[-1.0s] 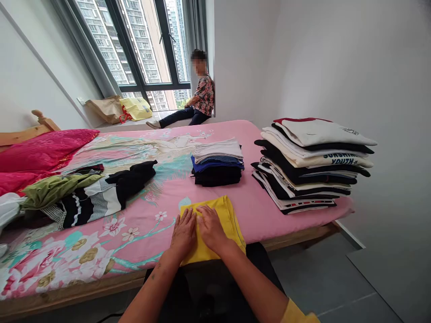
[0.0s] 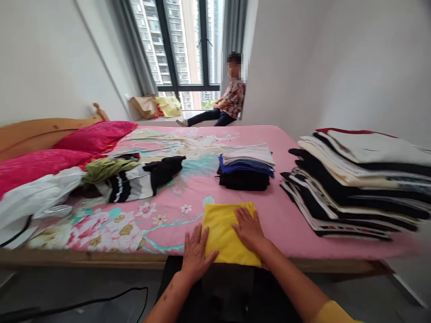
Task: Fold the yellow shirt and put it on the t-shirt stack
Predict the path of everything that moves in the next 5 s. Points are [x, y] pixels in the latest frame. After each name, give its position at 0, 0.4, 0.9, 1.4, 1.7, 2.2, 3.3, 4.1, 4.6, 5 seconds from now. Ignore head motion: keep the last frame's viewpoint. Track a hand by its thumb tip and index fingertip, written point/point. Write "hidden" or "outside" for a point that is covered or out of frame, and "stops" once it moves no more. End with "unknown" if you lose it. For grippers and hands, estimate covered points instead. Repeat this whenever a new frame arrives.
yellow t-shirt: [230, 234] [230, 234] [227, 235] [222, 234] [197, 178] [210, 221] [211, 227] [212, 222] stops
left hand: [214, 249]/[208, 228] [200, 251]/[199, 256] [206, 252]/[207, 253] [198, 235]/[194, 235] [175, 198]/[172, 195] [186, 261]/[188, 253] [190, 237]/[188, 240] [226, 188]/[222, 190] [226, 187]/[224, 188] [213, 184]/[214, 182]
right hand: [234, 223]/[235, 210] [205, 234]/[200, 221] unknown

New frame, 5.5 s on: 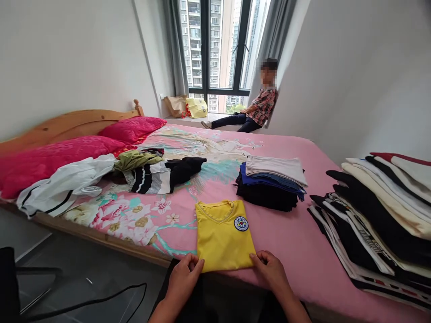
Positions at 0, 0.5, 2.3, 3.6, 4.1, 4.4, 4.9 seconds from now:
yellow t-shirt: [224, 237] [222, 241] [223, 237] [216, 214] [219, 238] [220, 237] [222, 236]
left hand: [201, 258]/[199, 263] [204, 257]/[196, 267] [197, 211]/[196, 211] [229, 196]/[231, 202] [215, 207]/[218, 204] [201, 203]/[200, 204] [205, 202]/[196, 208]
right hand: [252, 253]/[257, 264] [251, 253]/[255, 264] [244, 207]/[245, 204] [229, 217]/[230, 208] [229, 224]/[233, 210] [229, 224]/[232, 210] [205, 239]/[204, 223]

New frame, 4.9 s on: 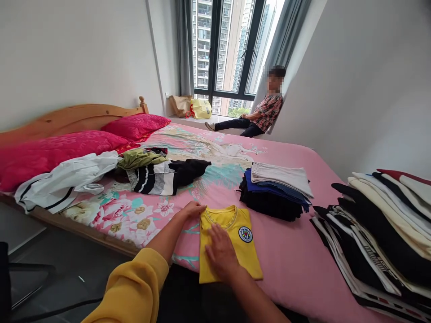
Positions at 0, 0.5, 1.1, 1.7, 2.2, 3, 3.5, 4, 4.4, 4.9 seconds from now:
yellow t-shirt: [228, 244] [227, 246] [227, 246] [222, 244] [227, 243] [228, 264] [236, 273] [398, 293] outside outside
left hand: [210, 207]/[201, 212] [211, 210]/[203, 213] [204, 214]/[203, 214] [215, 245]/[210, 224] [204, 265]/[198, 255] [205, 265]/[205, 262] [222, 255]/[216, 236] unknown
right hand: [210, 246]/[209, 229] [205, 257]/[203, 238] [251, 219]/[250, 219] [231, 224]/[234, 214] [260, 257]/[261, 254] [255, 261]/[251, 257] [263, 254]/[256, 241] outside outside outside

